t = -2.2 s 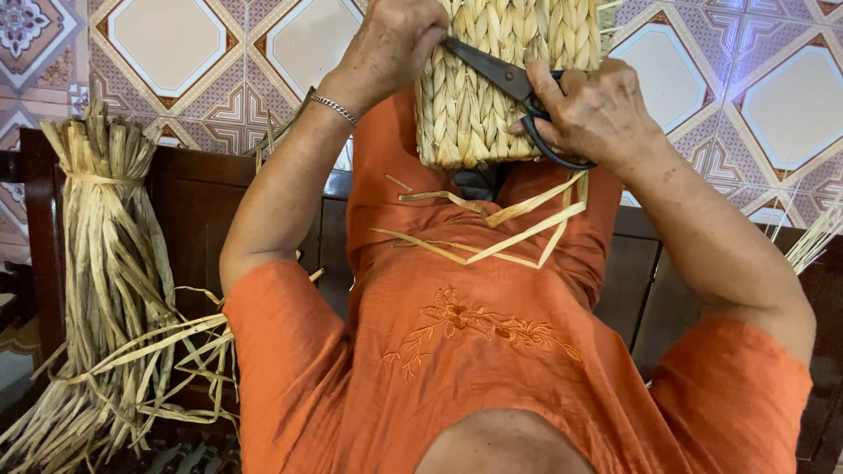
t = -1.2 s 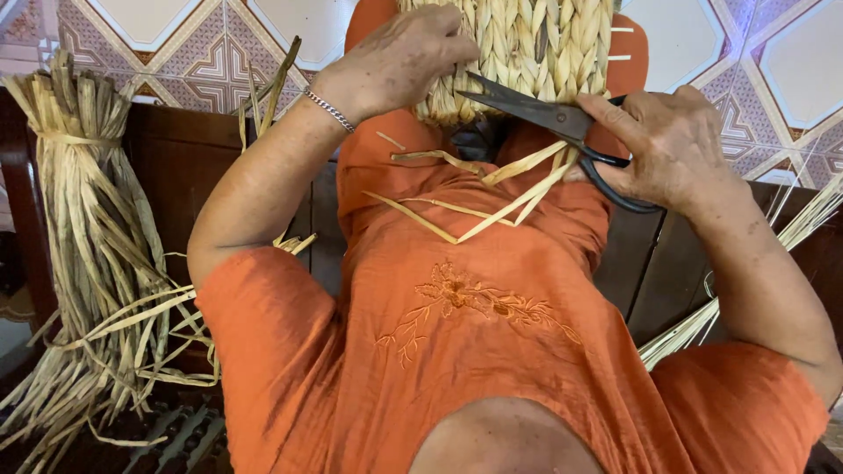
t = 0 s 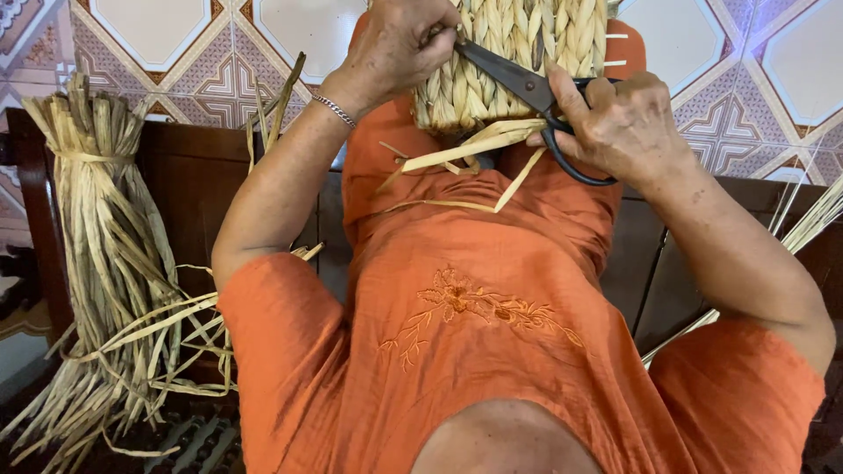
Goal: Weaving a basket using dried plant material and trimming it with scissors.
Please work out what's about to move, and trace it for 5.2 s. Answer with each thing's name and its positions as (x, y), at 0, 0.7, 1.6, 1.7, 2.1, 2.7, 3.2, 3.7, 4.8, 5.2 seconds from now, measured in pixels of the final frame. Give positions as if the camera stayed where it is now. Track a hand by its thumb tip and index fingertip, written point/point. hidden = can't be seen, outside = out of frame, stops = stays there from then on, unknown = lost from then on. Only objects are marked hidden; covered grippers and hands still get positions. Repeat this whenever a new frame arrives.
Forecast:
woven straw basket: (514, 59) (514, 62) (503, 70) (498, 70) (497, 76) (494, 76) (491, 88) stops
black scissors: (537, 95) (556, 105) (684, 181) (681, 177) (679, 173) (662, 169) (663, 185) (604, 187) (594, 167) (572, 157)
trimmed straw scraps: hidden hidden hidden hidden hidden hidden (416, 153) (453, 168) (458, 176) (459, 180)
left hand: (448, 28)/(452, 32) (435, 9)/(439, 27) (539, 124)/(541, 101) (533, 118)/(529, 110) (531, 139)/(523, 137) (529, 138)/(523, 135) (404, 123)/(412, 111) (463, 131)/(476, 147) (465, 157)/(468, 163) (469, 161)/(473, 166)
right hand: (540, 138)/(553, 64) (539, 148)/(560, 83) (636, 215)/(655, 153) (643, 213)/(652, 151) (632, 192)/(637, 135) (614, 199)/(624, 135) (641, 217)/(654, 157) (607, 183)/(590, 169) (586, 179)/(580, 144) (547, 157)/(569, 153)

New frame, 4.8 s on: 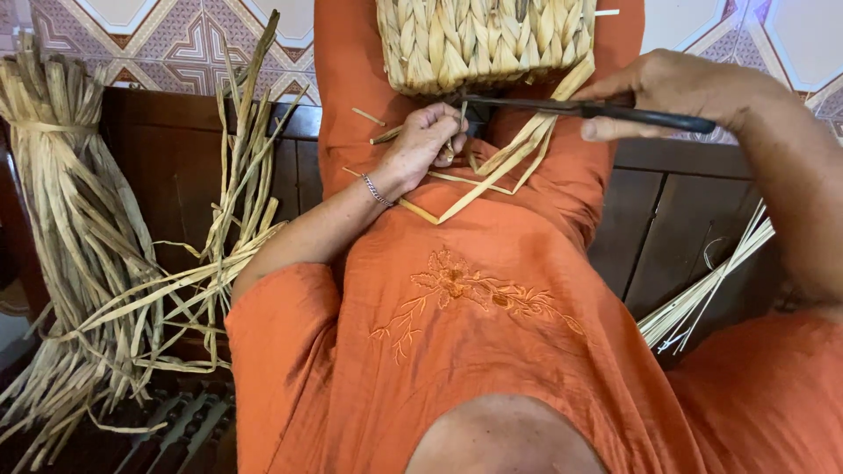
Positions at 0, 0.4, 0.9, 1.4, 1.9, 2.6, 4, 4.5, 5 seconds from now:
woven straw basket: (485, 42) (483, 42) outside outside outside outside outside outside outside
black scissors: (593, 111) (567, 100) (652, 127) (707, 173) (680, 209) (760, 179) stops
trimmed straw scraps: (450, 142) (451, 145) (435, 141) outside outside outside hidden hidden hidden
left hand: (458, 121)/(461, 127) (461, 125)/(466, 131) (441, 123)/(449, 126) outside outside outside outside outside outside
right hand: (586, 140)/(581, 102) (544, 116)/(568, 113) (644, 171)/(630, 128) (670, 177)/(691, 177) (644, 217)/(683, 216) outside outside outside outside

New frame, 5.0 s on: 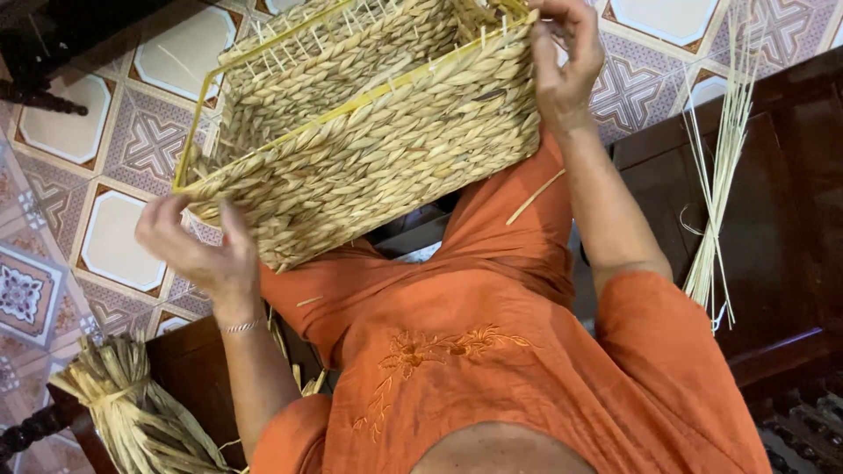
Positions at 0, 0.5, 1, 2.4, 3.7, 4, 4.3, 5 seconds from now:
left hand: (230, 194)/(192, 190) (463, 57)/(497, 14) (472, 72)/(480, 50) (426, 98)/(450, 67) (436, 135)/(412, 83) (428, 159)/(412, 116) (372, 130)/(365, 104) (382, 138)/(375, 100)
right hand: (543, 22)/(546, 9) (522, 48)/(512, 33) (520, 64)/(497, 52) (489, 85)/(475, 69) (457, 103)/(439, 85) (460, 101)/(441, 83) (438, 108)/(415, 92) (419, 117)/(388, 102)

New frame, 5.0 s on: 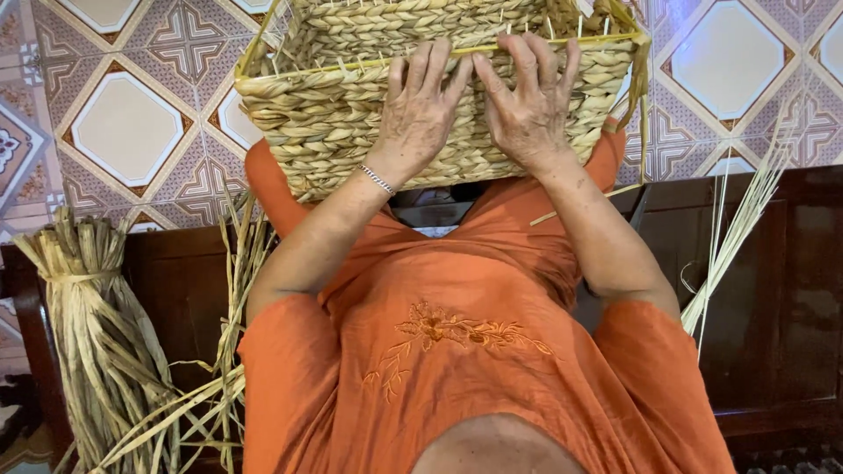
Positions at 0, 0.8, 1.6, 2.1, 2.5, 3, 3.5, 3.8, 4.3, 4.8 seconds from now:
left hand: (453, 99)/(464, 56) (393, 84)/(396, 54) (370, 99)/(381, 71) (312, 86)/(291, 57) (322, 107)/(318, 72) (342, 122)/(341, 84) (373, 118)/(331, 73) (362, 143)/(337, 102) (326, 89)/(301, 57) (317, 55)/(317, 62)
right hand: (499, 89)/(480, 62) (431, 106)/(407, 76) (427, 93)/(407, 76) (410, 103)/(393, 74) (381, 121)/(354, 86) (387, 113)/(355, 92) (384, 105)/(356, 71) (378, 121)/(348, 91) (402, 82)/(390, 46) (409, 51)/(424, 61)

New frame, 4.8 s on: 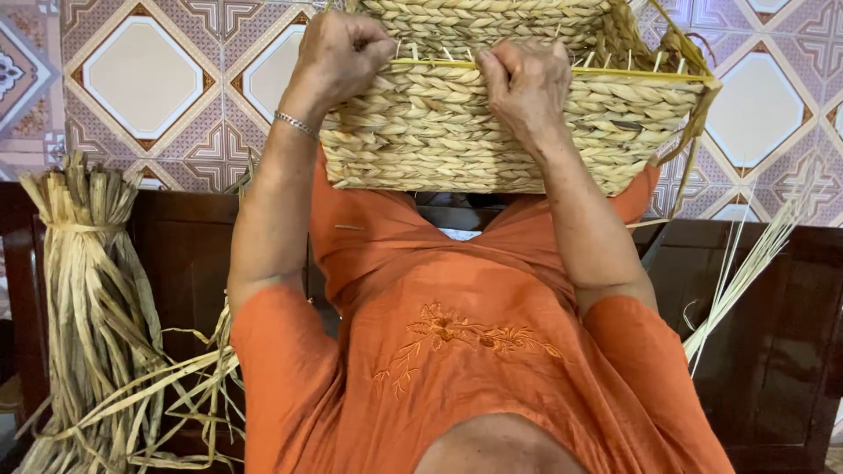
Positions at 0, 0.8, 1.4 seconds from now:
woven straw basket: (511, 92) (504, 98) (483, 82)
left hand: (387, 42)/(386, 49) (398, 49)/(387, 59) (670, 74)/(684, 27)
right hand: (482, 53)/(492, 66) (708, 90)/(731, 75) (652, 105)/(661, 94)

